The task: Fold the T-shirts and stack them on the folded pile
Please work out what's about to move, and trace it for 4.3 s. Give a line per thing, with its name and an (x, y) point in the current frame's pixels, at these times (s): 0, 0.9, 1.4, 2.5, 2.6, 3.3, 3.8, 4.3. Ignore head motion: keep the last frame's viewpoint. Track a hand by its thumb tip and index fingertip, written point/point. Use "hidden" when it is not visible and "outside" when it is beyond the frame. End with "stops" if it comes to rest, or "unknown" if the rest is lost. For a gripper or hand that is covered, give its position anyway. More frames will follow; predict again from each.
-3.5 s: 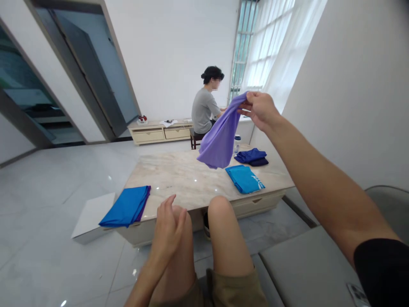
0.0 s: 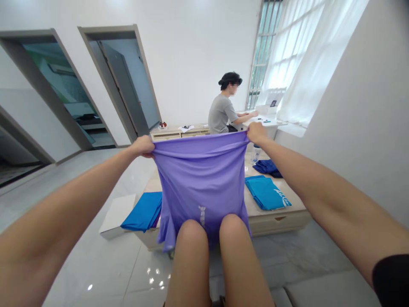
lavender printed T-shirt: (202, 183) (205, 175) (209, 182) (207, 199) (207, 199) (207, 196) (208, 200) (213, 201)
left hand: (156, 148)/(154, 147) (174, 188)/(176, 186) (176, 205)/(177, 204) (170, 257)/(174, 256) (174, 248)/(177, 252) (188, 197)/(186, 190) (189, 205)/(188, 197) (174, 191)/(175, 189)

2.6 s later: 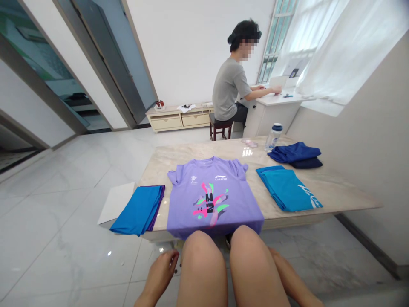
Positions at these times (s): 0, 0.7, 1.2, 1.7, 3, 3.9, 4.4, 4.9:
lavender printed T-shirt: (213, 196) (212, 191) (214, 195) (220, 198) stops
left hand: (174, 255)/(178, 259) (190, 193)/(187, 183) (191, 203)/(189, 192) (172, 186)/(174, 183) (164, 205)/(160, 211) (175, 195)/(171, 195) (169, 193)/(164, 194) unknown
right hand: (266, 258)/(259, 254) (231, 190)/(232, 180) (236, 197)/(235, 187) (248, 204)/(248, 202) (244, 199)/(242, 199) (246, 204)/(245, 202) (243, 199)/(243, 200) (242, 201)/(242, 201)

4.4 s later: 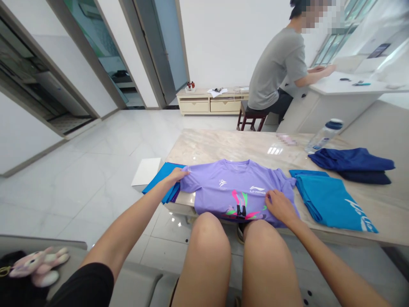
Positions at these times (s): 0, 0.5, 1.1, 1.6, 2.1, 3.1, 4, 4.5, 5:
lavender printed T-shirt: (242, 191) (241, 191) (241, 193) (239, 192) (239, 192) (242, 194) (237, 181) (235, 182) (234, 185)
right hand: (267, 197)/(266, 198) (265, 198)/(265, 199) (261, 197)/(263, 197) (272, 193)/(273, 198) (275, 193)/(274, 198) (264, 171)/(268, 168) (253, 164)/(253, 155) (252, 191)/(253, 182) (251, 201)/(253, 189)

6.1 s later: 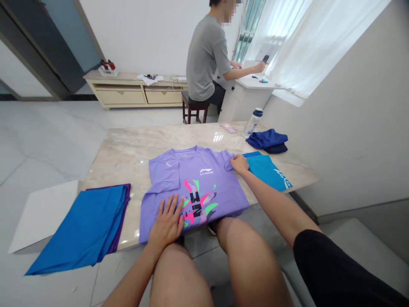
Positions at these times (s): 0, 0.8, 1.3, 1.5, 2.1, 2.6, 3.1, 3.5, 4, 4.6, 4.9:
left hand: (180, 217)/(184, 200) (180, 217)/(184, 200) (181, 217)/(184, 200) (181, 217)/(184, 200) (182, 217)/(185, 200) (181, 217)/(185, 200) (182, 218)/(184, 200) (182, 217)/(183, 198) (177, 216)/(178, 201) (166, 209)/(167, 210) (164, 210)/(167, 208)
right hand: (232, 159)/(233, 161) (238, 162)/(246, 160) (238, 157)/(245, 155) (238, 159)/(240, 157) (235, 158)/(238, 160) (225, 155)/(227, 156) (208, 166)/(209, 164) (206, 177)/(206, 168) (231, 190)/(229, 180) (232, 176)/(231, 182) (233, 176)/(232, 182)

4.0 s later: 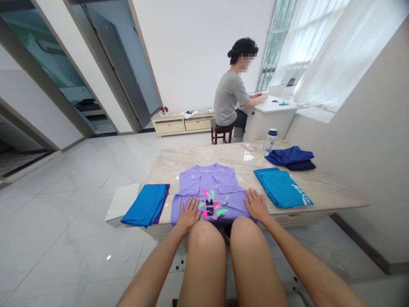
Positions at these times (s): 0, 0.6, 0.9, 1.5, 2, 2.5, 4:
left hand: (198, 212)/(200, 201) (190, 203)/(191, 205) (189, 204)/(191, 204) (189, 204)/(191, 202) (189, 205)/(192, 202) (190, 203)/(192, 204) (191, 202)/(191, 206)
right hand: (245, 198)/(246, 191) (247, 187)/(247, 193) stops

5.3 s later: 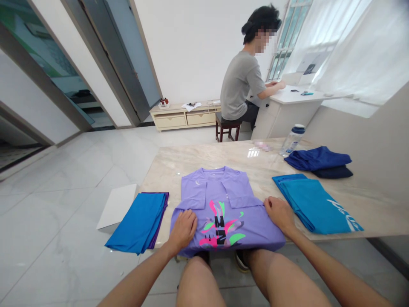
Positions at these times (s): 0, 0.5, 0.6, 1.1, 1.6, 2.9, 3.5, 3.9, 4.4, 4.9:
lavender printed T-shirt: (220, 210) (220, 210) (220, 210) (220, 210) (220, 210) (220, 198) (225, 198) (230, 212) (227, 212) (230, 218)
left hand: (196, 219)/(196, 223) (197, 219)/(196, 223) (197, 219)/(196, 224) (196, 221)/(195, 225) (196, 222)/(195, 226) (192, 166)/(189, 165) (190, 173)/(187, 171) (185, 220)/(189, 219) (191, 215)/(191, 217) (186, 231)/(186, 231)
right hand: (267, 200)/(268, 207) (267, 200)/(268, 207) (267, 200)/(268, 207) (267, 200)/(268, 207) (267, 200)/(268, 207) (236, 160)/(239, 156) (257, 171)/(255, 172) (280, 223)/(271, 223) (268, 223)/(266, 224) (283, 246)/(282, 246)

